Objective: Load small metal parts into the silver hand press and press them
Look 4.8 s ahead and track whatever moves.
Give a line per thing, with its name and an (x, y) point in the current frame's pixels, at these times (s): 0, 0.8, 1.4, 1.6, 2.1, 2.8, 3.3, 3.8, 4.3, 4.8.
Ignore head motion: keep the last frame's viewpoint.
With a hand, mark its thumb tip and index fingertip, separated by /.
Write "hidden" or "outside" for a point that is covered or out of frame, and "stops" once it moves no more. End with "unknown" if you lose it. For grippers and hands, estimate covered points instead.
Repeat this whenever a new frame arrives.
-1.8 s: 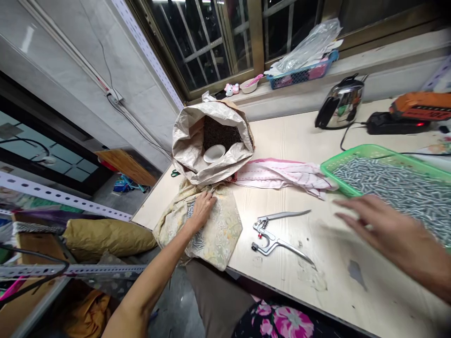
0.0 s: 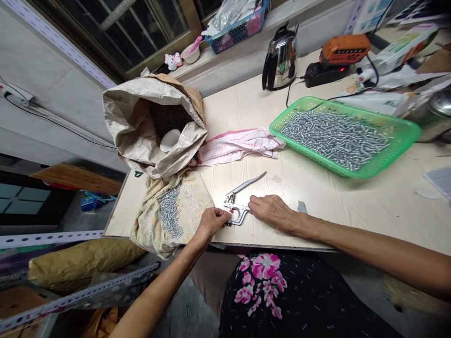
silver hand press: (240, 205) (240, 205) (246, 205) (250, 201) (248, 198) (245, 200) (235, 207) stops
left hand: (230, 215)/(227, 221) (231, 215)/(227, 221) (254, 213)/(253, 191) (255, 212)/(257, 189) (264, 203)/(259, 202) (263, 205)/(260, 199) (275, 234)/(270, 210) (248, 244)/(250, 239) (177, 215)/(182, 215) (190, 212)/(192, 213)
right hand: (253, 207)/(255, 212) (254, 208)/(246, 186) (256, 211)/(246, 186) (265, 215)/(257, 188) (263, 206)/(264, 199) (262, 207)/(263, 197) (255, 177)/(256, 178) (218, 211)/(218, 215) (296, 131)/(295, 126) (251, 217)/(254, 217)

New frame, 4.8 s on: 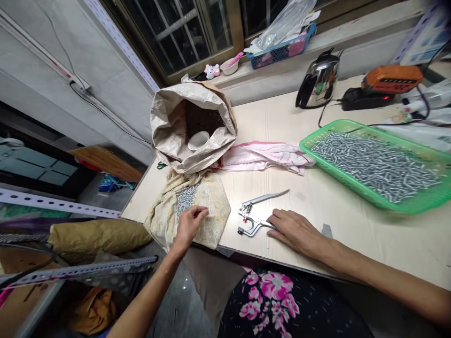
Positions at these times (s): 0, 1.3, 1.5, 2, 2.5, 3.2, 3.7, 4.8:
silver hand press: (255, 217) (259, 217) (259, 217) (263, 214) (266, 213) (257, 223) stops
small metal pin: (209, 214) (247, 225) (247, 225) hidden hidden hidden hidden hidden
left hand: (209, 210)/(209, 211) (247, 224)/(243, 231) (247, 224)/(240, 233) (269, 229)/(267, 210) (278, 223)/(279, 218) (291, 258)/(295, 237) (299, 288)/(293, 265) (199, 194)/(197, 196)
right hand: (271, 228)/(274, 229) (274, 230)/(273, 195) (280, 230)/(273, 195) (280, 226)/(272, 198) (286, 225)/(286, 219) (281, 201)/(285, 203) (244, 236)/(249, 239) (269, 241)/(274, 234)

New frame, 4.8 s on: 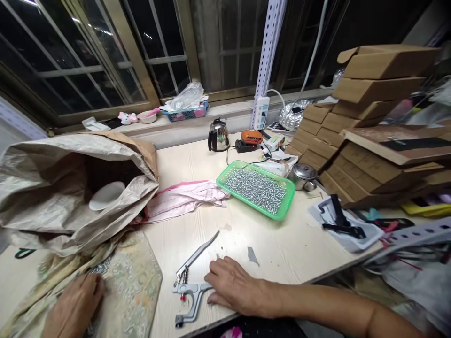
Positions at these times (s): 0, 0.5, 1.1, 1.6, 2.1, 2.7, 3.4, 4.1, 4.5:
silver hand press: (195, 285) (194, 288) (194, 283) (194, 280) (193, 278) (199, 271) (192, 277) stops
left hand: (107, 281)/(106, 286) (179, 304)/(178, 306) (181, 301)/(179, 309) (183, 303)/(176, 320) (190, 294)/(185, 285) (216, 275)/(214, 268) (235, 300)/(229, 272) outside/(141, 330) outside/(92, 326)
right hand: (209, 304)/(213, 290) (211, 287)/(214, 297) (211, 280)/(213, 290) (214, 292)/(202, 251) (215, 279)/(202, 255) (221, 266)/(221, 269) (214, 241)/(218, 243) (175, 299)/(183, 300) (170, 296)/(177, 294)

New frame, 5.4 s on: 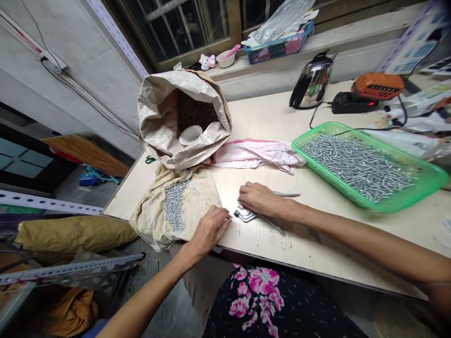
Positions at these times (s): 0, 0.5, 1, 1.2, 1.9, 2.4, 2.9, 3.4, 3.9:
silver hand press: (252, 207) (255, 207) (256, 206) (254, 207) (253, 208) (254, 208) (264, 209) (266, 204) (260, 206)
small metal pin: hidden (232, 211) (240, 205) (241, 211) (241, 218) (241, 218) hidden hidden hidden
left hand: (228, 220)/(231, 220) (231, 213)/(233, 211) (239, 204)/(237, 208) (241, 209)/(238, 212) (245, 217)/(235, 222) (245, 217)/(234, 221) (268, 221)/(272, 201) (260, 213)/(269, 196) (265, 212)/(267, 203)
right hand: (241, 203)/(243, 205) (257, 182)/(257, 181) (264, 218)/(265, 217) (270, 215)/(264, 219) (265, 217)/(264, 216) (269, 217)/(265, 191) (271, 221)/(264, 191) (279, 216)/(278, 191) (274, 213)/(273, 204)

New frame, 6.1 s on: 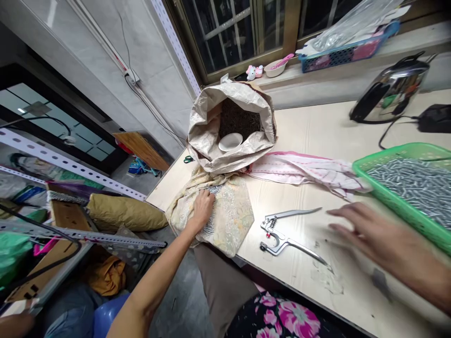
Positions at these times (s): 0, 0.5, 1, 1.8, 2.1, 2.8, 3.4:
small metal pin: hidden (250, 225) (249, 226) (267, 238) (265, 236) (267, 240) (265, 243)
left hand: (213, 199)/(214, 202) (245, 222)/(247, 224) (246, 227)/(250, 229) (271, 239)/(263, 241) (268, 236)/(261, 241) (268, 240)/(267, 244) (270, 245)/(258, 249)
right hand: (338, 227)/(330, 215) (294, 242)/(298, 248) (295, 242)/(297, 245) (303, 245)/(297, 251) stops

